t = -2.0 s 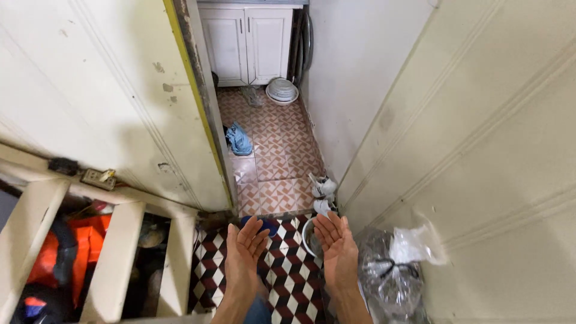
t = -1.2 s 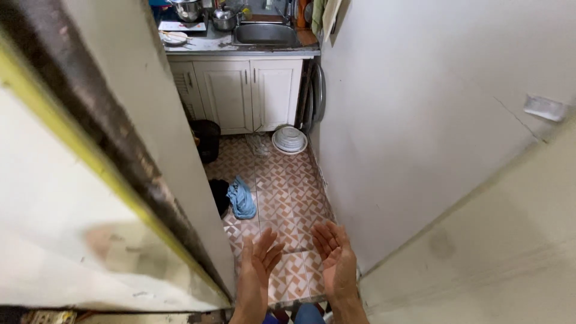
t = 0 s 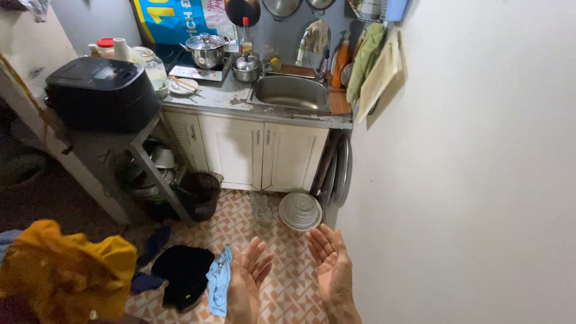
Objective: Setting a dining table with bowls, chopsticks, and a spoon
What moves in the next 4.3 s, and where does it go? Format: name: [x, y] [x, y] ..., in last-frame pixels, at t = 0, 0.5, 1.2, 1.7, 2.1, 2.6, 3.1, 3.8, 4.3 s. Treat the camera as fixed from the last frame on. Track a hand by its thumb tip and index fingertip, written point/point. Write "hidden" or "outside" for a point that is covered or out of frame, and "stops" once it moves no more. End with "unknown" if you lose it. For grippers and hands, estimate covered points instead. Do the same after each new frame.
left hand: [234, 253]/[256, 240] [221, 159]/[238, 157] [208, 118]/[222, 121] [221, 84]/[232, 89] [223, 76]/[233, 80] [223, 56]/[234, 61] [243, 33]/[254, 39] [239, 6]/[250, 11] outside
right hand: [338, 233]/[321, 226] [296, 147]/[285, 148] [261, 105]/[253, 111] [268, 77]/[262, 83] [264, 71]/[258, 78] [260, 54]/[256, 61] [276, 38]/[272, 42] [255, 2]/[256, 5] outside

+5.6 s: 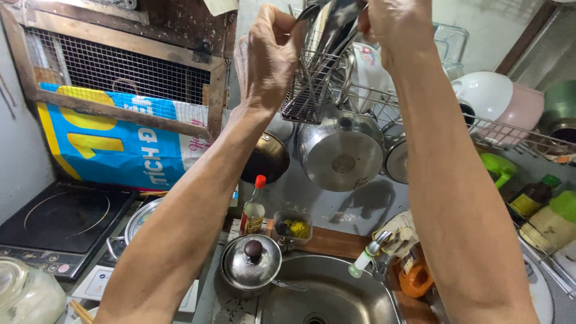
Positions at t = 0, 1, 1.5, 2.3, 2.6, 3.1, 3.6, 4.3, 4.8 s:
metal soup spoon: [306, 16] [379, 132] [374, 135] [345, 185] [321, 235] [266, 269] [225, 295] outside outside
left hand: [305, 24]/[293, 31] [368, 155]/[381, 157] [368, 151]/[372, 181] [326, 232]/[336, 229] [302, 270]/[306, 287] [250, 312]/outside outside outside outside
right hand: outside [436, 131]/[412, 135] [379, 146]/[370, 148] [353, 181]/[348, 203] [320, 231]/[314, 236] [265, 268]/[258, 274] [221, 312]/[214, 318] outside outside

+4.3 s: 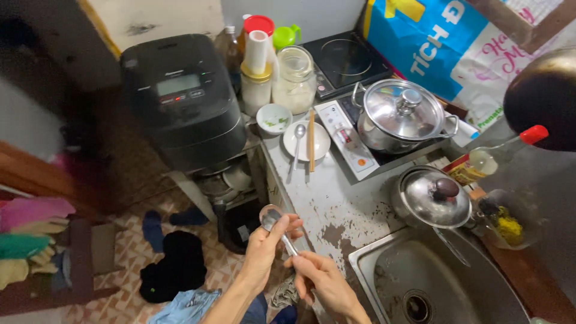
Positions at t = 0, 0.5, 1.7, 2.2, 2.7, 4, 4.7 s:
metal soup spoon: [281, 232] [248, 242] [172, 254] [72, 293] outside hidden hidden
left hand: [286, 218]/[297, 218] [251, 226]/[267, 228] [183, 256]/[192, 264] [76, 294]/[93, 296] outside unknown
right hand: [295, 256]/[287, 269] [266, 264]/[270, 281] [202, 274]/[190, 291] [133, 299]/[127, 314] outside unknown

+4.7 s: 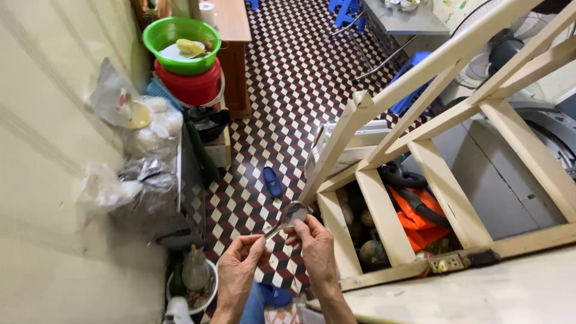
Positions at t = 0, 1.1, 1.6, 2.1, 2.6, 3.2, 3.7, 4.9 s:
metal soup spoon: [284, 222] [274, 58] [299, 5] outside outside outside outside outside
left hand: [262, 239]/[266, 239] [268, 68]/[269, 74] [295, 14]/[297, 19] outside outside outside outside outside
right hand: [296, 219]/[286, 225] [273, 60]/[274, 66] [300, 6]/[295, 10] outside outside outside outside outside

